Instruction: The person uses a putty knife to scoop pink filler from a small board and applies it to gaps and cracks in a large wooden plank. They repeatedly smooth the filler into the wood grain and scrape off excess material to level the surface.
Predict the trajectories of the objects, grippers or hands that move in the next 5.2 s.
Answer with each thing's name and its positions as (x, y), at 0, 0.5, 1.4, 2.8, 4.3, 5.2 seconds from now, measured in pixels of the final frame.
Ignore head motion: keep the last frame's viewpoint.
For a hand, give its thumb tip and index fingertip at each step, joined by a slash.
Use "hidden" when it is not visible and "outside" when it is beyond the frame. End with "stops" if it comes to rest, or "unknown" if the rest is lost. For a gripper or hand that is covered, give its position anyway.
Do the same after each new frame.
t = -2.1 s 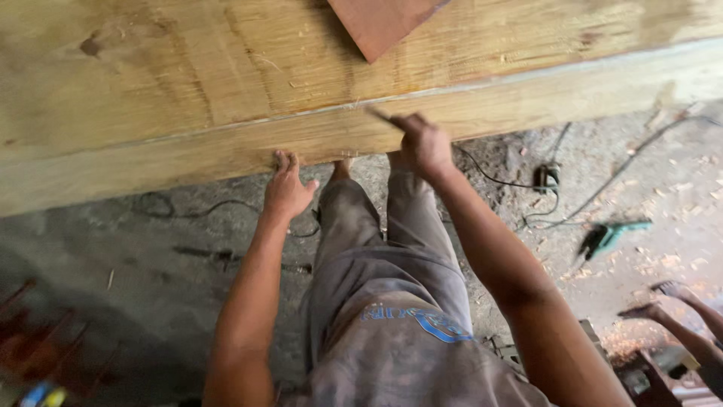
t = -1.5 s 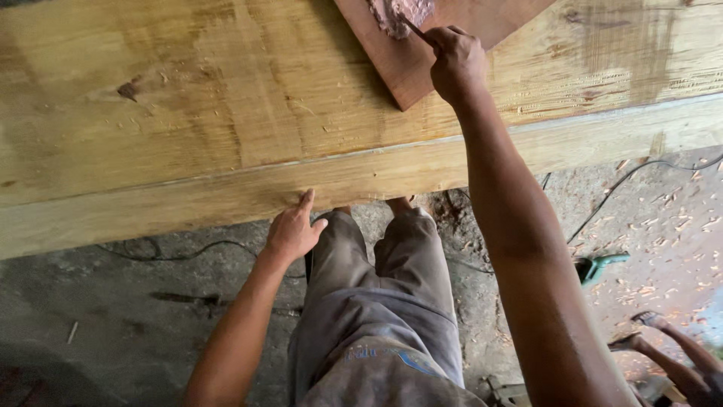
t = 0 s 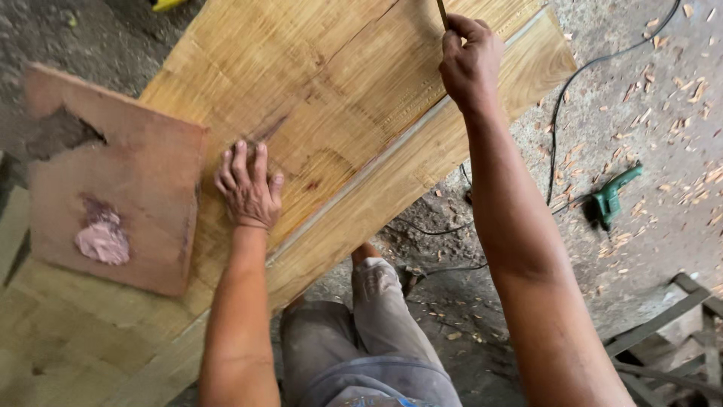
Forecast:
narrow putty knife with dark handle: (444, 16) (434, 15) (427, 16) (395, 49) (380, 64) (377, 67)
right hand: (452, 35)/(446, 26) (440, 50)/(441, 22) (430, 51)/(428, 31) (418, 77)/(404, 57) (394, 89)/(386, 74) (399, 75)/(382, 63)

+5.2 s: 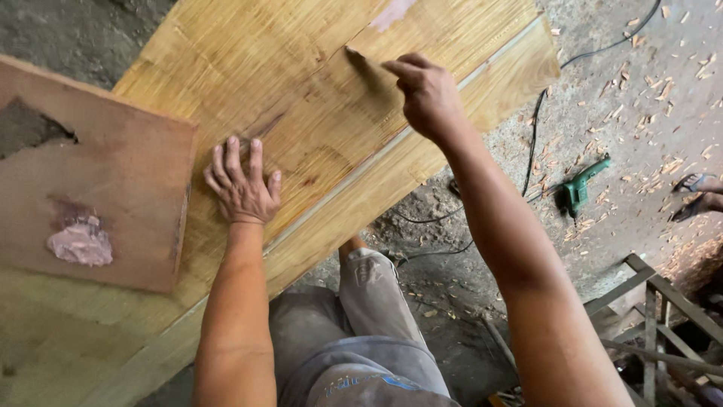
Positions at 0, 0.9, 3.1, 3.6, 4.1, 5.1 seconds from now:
narrow putty knife with dark handle: (377, 68) outside hidden outside outside (410, 40)
right hand: (400, 78)/(383, 64) (467, 21)/outside unknown

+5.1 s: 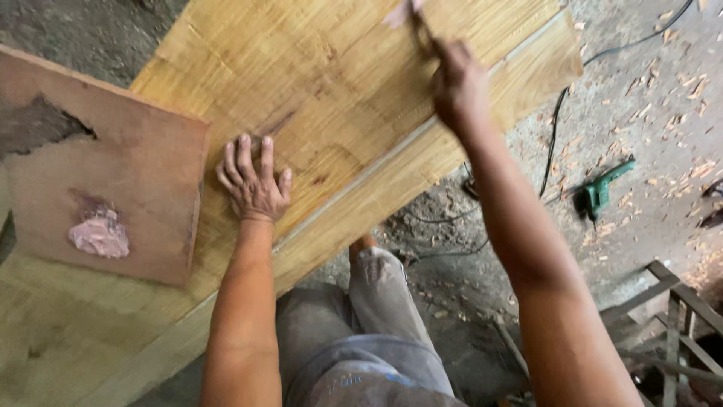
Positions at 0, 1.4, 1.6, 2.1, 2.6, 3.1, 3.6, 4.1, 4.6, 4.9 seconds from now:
narrow putty knife with dark handle: (427, 32) (417, 32) (474, 63) (452, 184) (412, 197) (424, 194) (416, 222) (411, 232) (438, 210) (406, 227)
right hand: (446, 70)/(430, 46) (438, 56)/(427, 37) (484, 95)/(476, 73) (446, 204)/(457, 185) (409, 205)/(421, 192) (424, 215)/(429, 205) (417, 231)/(421, 219) (410, 238)/(415, 229) (445, 231)/(443, 222) (423, 241)/(416, 228)

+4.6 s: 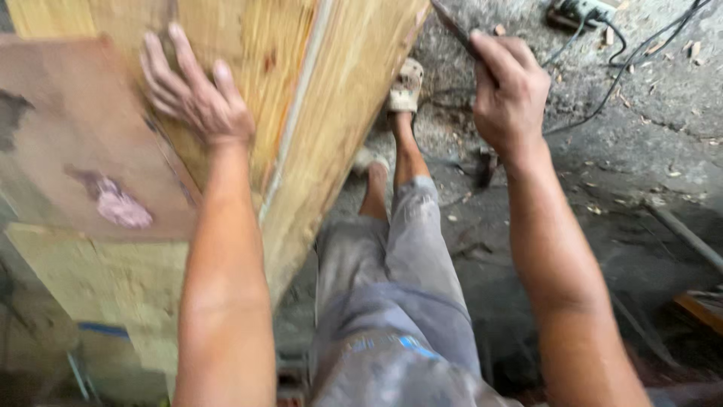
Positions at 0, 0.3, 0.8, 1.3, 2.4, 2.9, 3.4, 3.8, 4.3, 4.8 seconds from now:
narrow putty knife with dark handle: (460, 33) (421, 86) outside outside outside outside outside outside outside outside
left hand: (220, 65)/(172, 32) (221, 63)/(178, 26) (221, 58)/(174, 25) (231, 62)/(183, 30) (235, 60)/(182, 24) (239, 63)/(185, 28) (235, 63)/(187, 29) (238, 63)/(186, 28) (238, 72)/(187, 36) (235, 60)/(184, 26)
right hand: (484, 67)/(474, 51) (454, 99)/(436, 81) outside outside outside outside outside outside outside outside

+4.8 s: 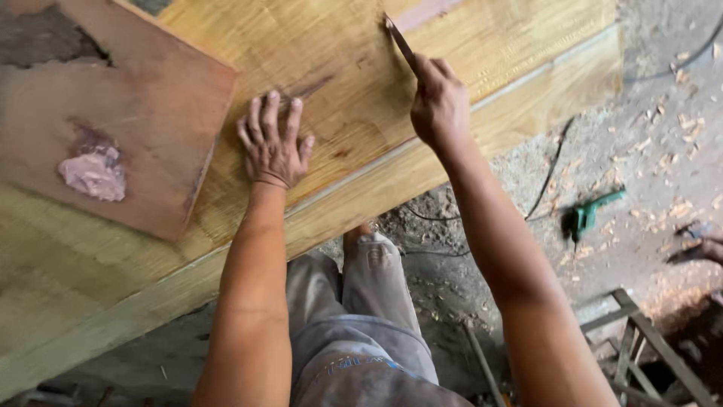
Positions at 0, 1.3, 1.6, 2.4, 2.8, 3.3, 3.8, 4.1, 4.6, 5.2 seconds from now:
narrow putty knife with dark handle: (406, 50) hidden (363, 119) (85, 206) (120, 203) (204, 101) (172, 162) (142, 215) (318, 153) (402, 73)
reddish-brown board with pink filler: (111, 113) (111, 113) (111, 113) (111, 113) (111, 113) (145, 149) (130, 168) (83, 190) (58, 167) (58, 167)
left hand: (312, 136)/(297, 100) (320, 139)/(307, 102) (303, 157)/(294, 134) (183, 243)/(137, 229) (174, 246)/(137, 233) (169, 244)/(137, 231) (127, 267)/(117, 251) (102, 289)/(97, 280) (234, 190)/(204, 161) (236, 143)/(193, 121)
right hand: (431, 76)/(415, 56) (323, 140)/(305, 121) (378, 161)/(364, 137) (104, 206)/(91, 205) (134, 206)/(130, 200) (211, 104)/(204, 98) (182, 168)/(184, 164) (159, 219)/(157, 209) (333, 174)/(330, 162) (415, 92)/(412, 80)

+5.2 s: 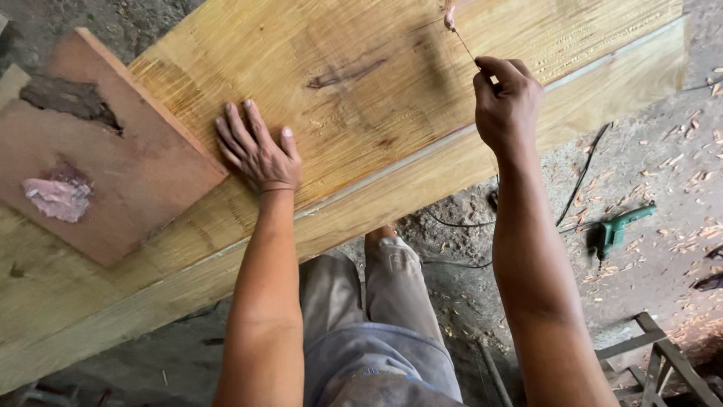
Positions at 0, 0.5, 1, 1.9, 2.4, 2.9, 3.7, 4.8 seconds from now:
narrow putty knife with dark handle: (470, 53) (487, 44) (424, 71) (392, 85) (351, 84) (480, 32) (320, 98) hidden
right hand: (482, 73)/(480, 61) (494, 79)/(494, 54) (438, 93)/(432, 75) (411, 103)/(403, 90) (362, 110)/(357, 95) (471, 68)/(474, 49) (331, 125)/(325, 108) (368, 118)/(360, 110)

